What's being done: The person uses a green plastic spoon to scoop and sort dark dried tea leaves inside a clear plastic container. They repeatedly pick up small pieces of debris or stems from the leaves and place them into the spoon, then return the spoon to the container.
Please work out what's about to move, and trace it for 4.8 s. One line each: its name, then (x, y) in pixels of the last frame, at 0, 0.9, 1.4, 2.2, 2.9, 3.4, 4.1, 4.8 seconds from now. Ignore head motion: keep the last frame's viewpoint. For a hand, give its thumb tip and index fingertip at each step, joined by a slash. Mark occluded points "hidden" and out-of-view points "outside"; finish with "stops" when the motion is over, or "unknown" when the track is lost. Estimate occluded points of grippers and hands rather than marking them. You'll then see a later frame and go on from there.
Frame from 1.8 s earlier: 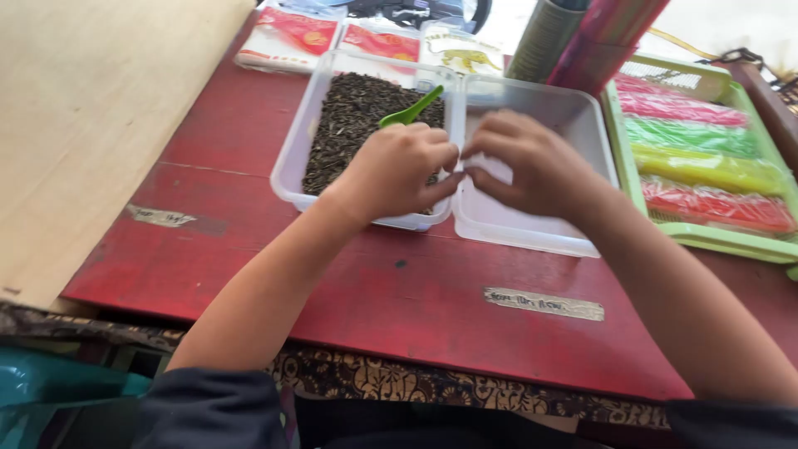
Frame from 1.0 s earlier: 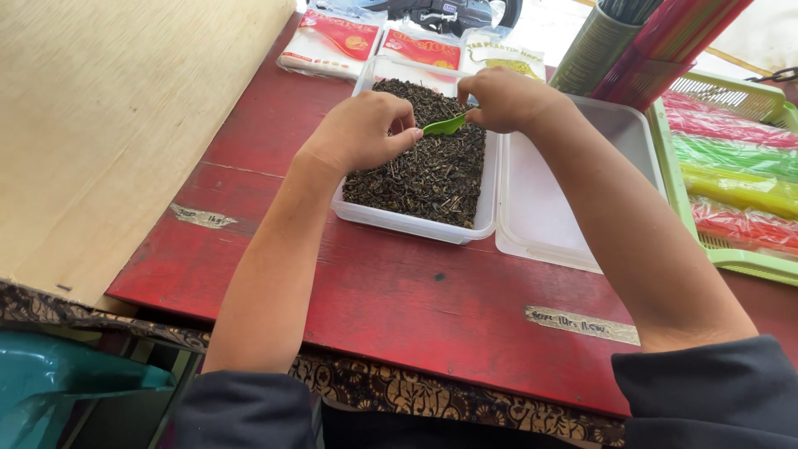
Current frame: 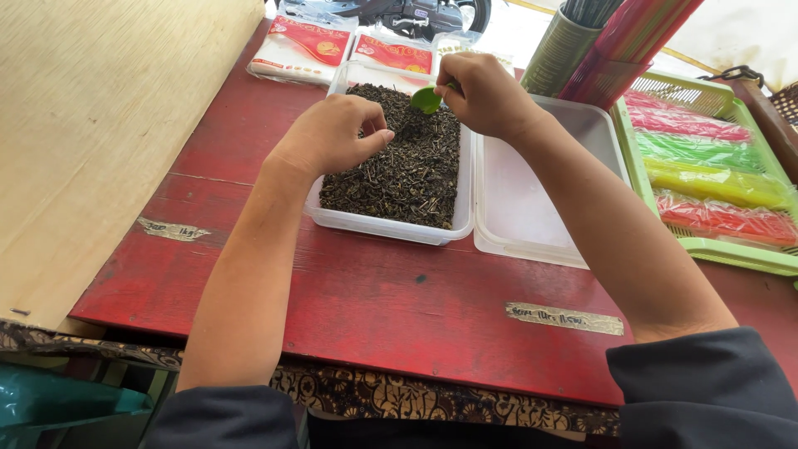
green plastic spoon: (429, 99) (464, 128) (467, 150) (424, 175) (455, 176) (455, 156) (449, 183) (444, 205)
left hand: (389, 136)/(376, 141) (385, 125)/(375, 126) (392, 134)/(383, 136) (400, 138)/(394, 143) (403, 138)/(392, 141) (406, 140)/(393, 143) (386, 139)/(391, 146) (383, 121)/(370, 130)
right hand: (442, 89)/(446, 90) (486, 110)/(495, 109) (480, 125)/(489, 126) (424, 173)/(432, 173) (461, 148)/(469, 151) (453, 155)/(463, 152) (414, 155)/(407, 149) (425, 159)/(428, 145)

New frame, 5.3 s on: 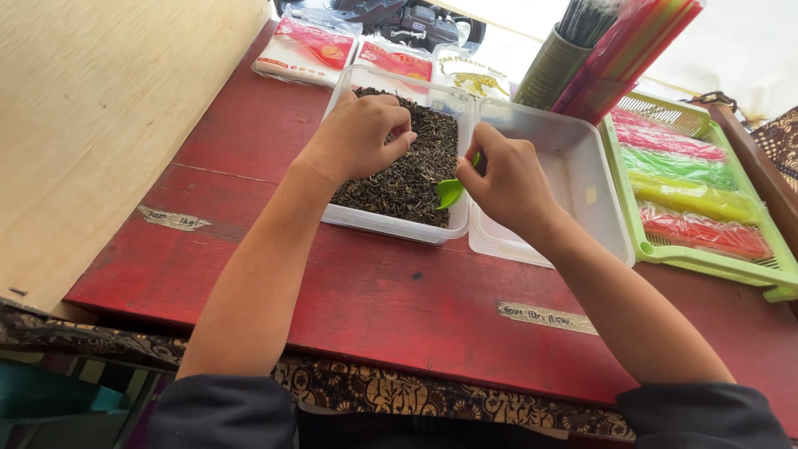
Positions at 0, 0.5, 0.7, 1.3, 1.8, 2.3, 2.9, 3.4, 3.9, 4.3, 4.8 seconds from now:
green plastic spoon: (454, 188) (474, 179) (492, 170) (500, 158) (493, 163) (490, 167) (497, 163) (464, 174) (443, 177) (456, 183) (479, 160)
left hand: (412, 133)/(404, 139) (430, 159)/(427, 157) (438, 158)/(441, 147) (455, 156)/(454, 148) (449, 154)/(447, 150) (450, 152)/(446, 152) (448, 157)/(447, 153) (444, 144)/(438, 147) (433, 133)/(430, 136) stops
right hand: (459, 162)/(472, 159) (491, 156)/(505, 155) (507, 146)/(520, 144) (522, 136)/(535, 137) (519, 141)/(527, 140) (519, 144)/(528, 143) (511, 144)/(536, 149) (470, 174)/(483, 178) (444, 181)/(454, 178) (472, 160)/(483, 160) (499, 133)/(508, 135)

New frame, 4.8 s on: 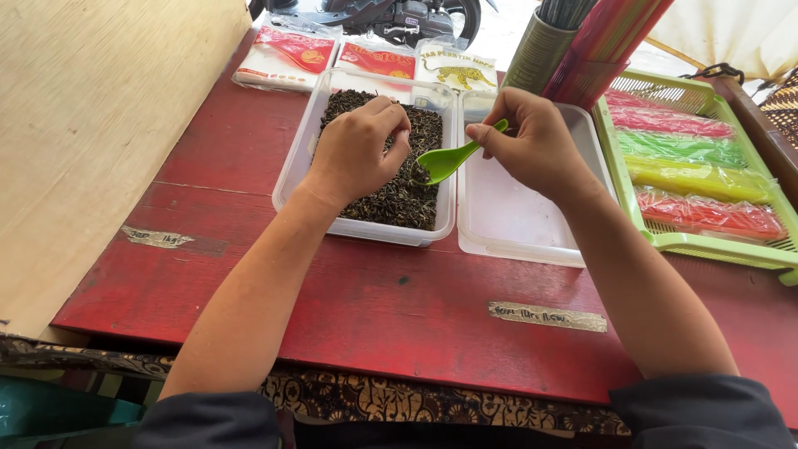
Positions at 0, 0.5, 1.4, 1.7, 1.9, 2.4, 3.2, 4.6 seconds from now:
green plastic spoon: (454, 157) (468, 140) (467, 143) (464, 147) (463, 148) (458, 158) (448, 174) (417, 185)
left hand: (403, 133)/(401, 137) (421, 157)/(427, 142) (427, 173)/(433, 160) (426, 176)/(429, 165) (425, 175)/(427, 169) (425, 163)/(423, 155) (420, 144)/(431, 144) (400, 113)/(401, 115)
right hand: (472, 128)/(482, 129) (486, 112)/(509, 120) (481, 115)/(506, 121) (477, 118)/(501, 125) (475, 120)/(500, 128) (469, 132)/(490, 134) (462, 146)/(471, 144) (429, 176)/(455, 173)

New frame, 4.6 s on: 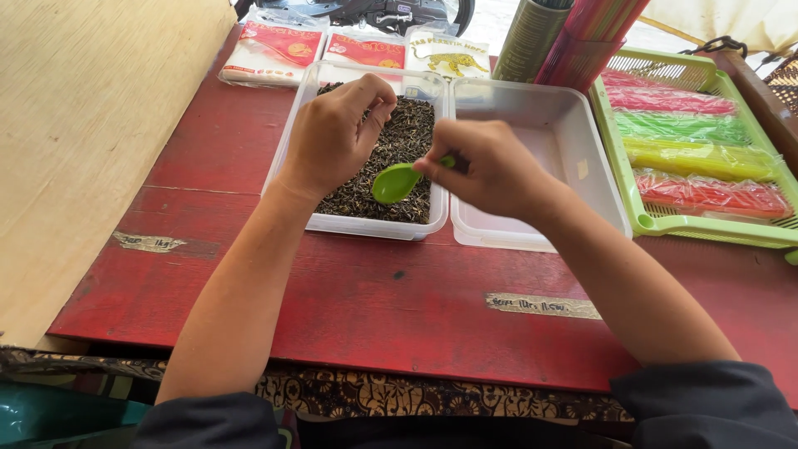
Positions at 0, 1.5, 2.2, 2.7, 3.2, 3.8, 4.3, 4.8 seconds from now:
left hand: (385, 104)/(386, 107) (384, 106)/(380, 109) (383, 108)/(381, 110) (389, 129)/(387, 129) (383, 179)/(391, 183) (394, 162)/(390, 166) (411, 152)/(377, 161) (421, 132)/(395, 138)
right hand: (418, 168)/(444, 164) (410, 181)/(432, 181) (416, 159)/(444, 161) (433, 160)/(438, 158) (423, 179)/(430, 161) (430, 170)/(438, 154) (434, 161)/(440, 153) (440, 145)/(440, 139)

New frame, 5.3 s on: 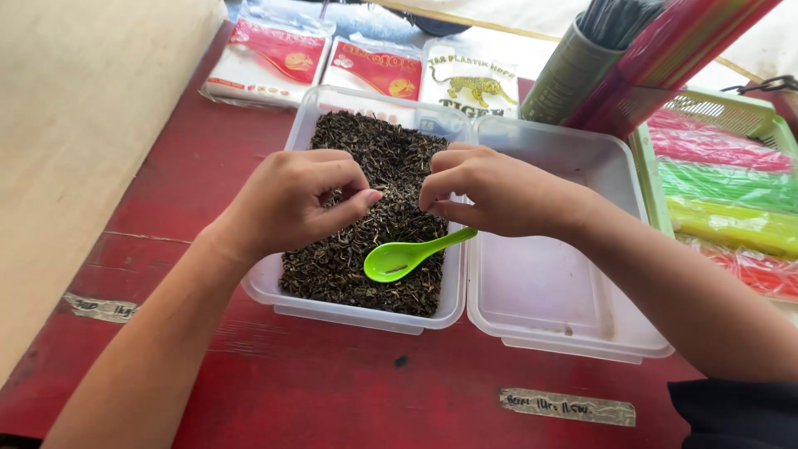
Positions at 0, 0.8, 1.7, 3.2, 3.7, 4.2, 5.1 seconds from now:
left hand: (373, 191)/(360, 203) (355, 181)/(344, 193) (356, 183)/(335, 194) (352, 183)/(336, 198) (351, 183)/(335, 198) (356, 186)/(333, 197) (359, 196)/(344, 201)
right hand: (432, 210)/(433, 211) (418, 219)/(416, 215) (473, 212)/(477, 218) (427, 213)/(427, 209) (429, 203)/(434, 198) (472, 194)/(476, 193) (468, 232)/(469, 236)

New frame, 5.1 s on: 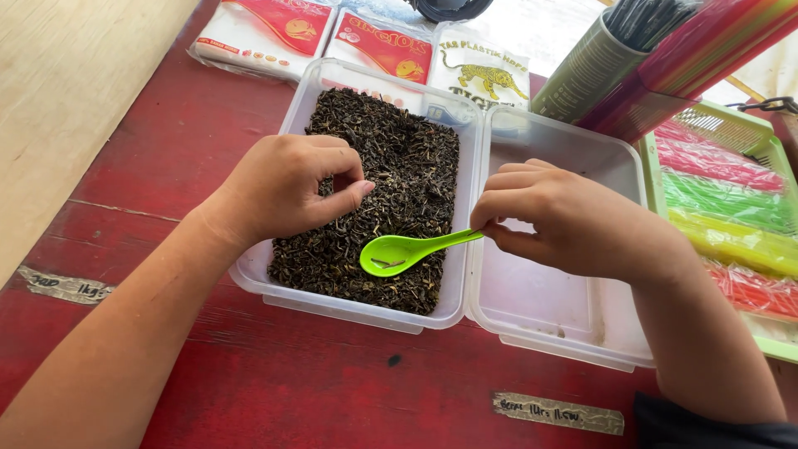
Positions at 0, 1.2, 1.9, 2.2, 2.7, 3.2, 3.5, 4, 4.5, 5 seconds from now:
left hand: (366, 186)/(348, 189) (361, 211)/(360, 210) (365, 183)/(361, 179) (400, 212)/(387, 208) (456, 269)/(435, 262) (468, 275)/(446, 270) (461, 266)/(441, 260) (411, 203)/(398, 207) (395, 189)/(381, 193) (344, 156)/(329, 163)
right hand: (482, 234)/(483, 237) (491, 230)/(486, 229) (490, 242)/(485, 236) (488, 250)/(461, 235) (485, 272)/(465, 267) (484, 281)/(467, 272) (490, 250)/(492, 247) (491, 234)/(502, 236) (489, 233)/(499, 235) (454, 170)/(468, 170)

